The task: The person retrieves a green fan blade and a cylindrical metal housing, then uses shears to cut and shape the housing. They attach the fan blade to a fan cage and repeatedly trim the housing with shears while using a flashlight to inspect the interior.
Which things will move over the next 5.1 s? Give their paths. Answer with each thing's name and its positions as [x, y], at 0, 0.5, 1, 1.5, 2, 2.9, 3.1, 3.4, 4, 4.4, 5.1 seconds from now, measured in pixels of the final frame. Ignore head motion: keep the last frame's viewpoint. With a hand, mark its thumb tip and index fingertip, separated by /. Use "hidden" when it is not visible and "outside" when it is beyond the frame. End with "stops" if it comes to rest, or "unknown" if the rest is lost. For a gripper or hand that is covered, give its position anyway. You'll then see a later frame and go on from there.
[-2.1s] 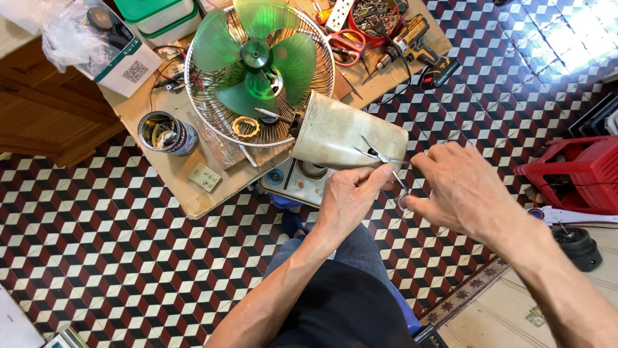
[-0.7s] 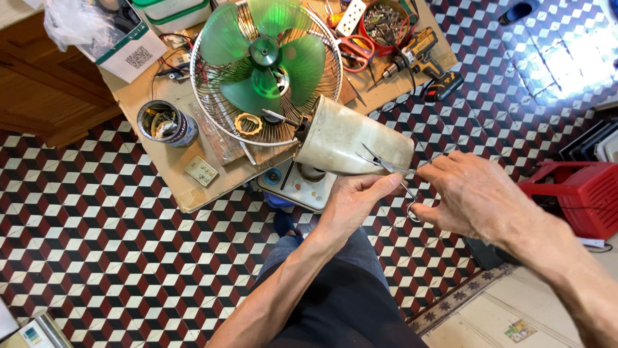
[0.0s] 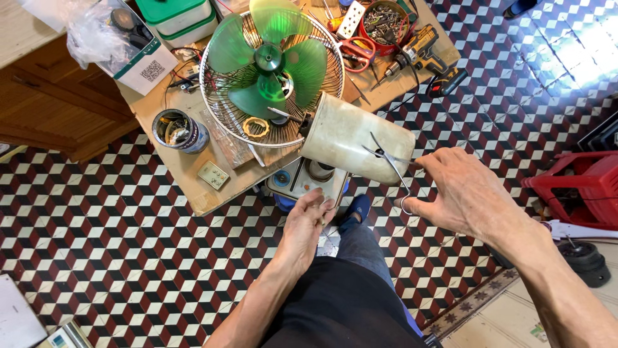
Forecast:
silver metal forceps: [393, 167] [404, 220] [383, 203] [380, 198] [401, 217] [456, 217] [451, 214] [443, 212] [437, 210] [439, 210] [449, 156]
left hand: [321, 205]/[321, 191] [321, 197]/[325, 190] [318, 194]/[320, 184] [328, 180]/[325, 161] [343, 172]/[340, 147] [381, 160]/[368, 142] [381, 157]/[371, 138] [398, 157]/[400, 132] [388, 151]/[375, 146] [382, 151]/[376, 143] [391, 155]/[323, 160]
right hand: [406, 206]/[424, 163] [404, 237]/[387, 242] [415, 224]/[370, 237] [412, 220]/[366, 227] [389, 245]/[374, 239] [463, 242]/[469, 232] [463, 238]/[472, 234] [460, 237]/[461, 228] [450, 233]/[456, 224] [451, 232]/[458, 227] [451, 181]/[444, 180]

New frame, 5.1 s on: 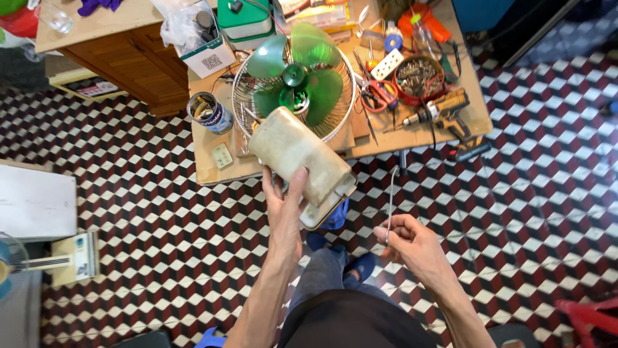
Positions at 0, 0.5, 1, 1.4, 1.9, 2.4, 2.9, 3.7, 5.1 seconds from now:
silver metal forceps: [390, 208] [382, 144] [374, 96] [360, 89] [364, 87] [366, 87] [372, 72] [368, 70] hidden
left hand: [300, 174]/[265, 163] [301, 165]/[264, 154] [322, 163]/[294, 171] [306, 168]/[292, 171] [305, 170]/[299, 169] [316, 168]/[304, 174] [317, 168]/[301, 172] [318, 166]/[298, 166] [409, 278]/[415, 267]
right hand: [379, 231]/[382, 230] [376, 163]/[378, 166] [377, 111]/[379, 115] [373, 106]/[374, 111] [372, 103]/[375, 107] [373, 100]/[376, 106] [370, 82]/[376, 87] [367, 80]/[369, 82] [399, 184]/[391, 170]

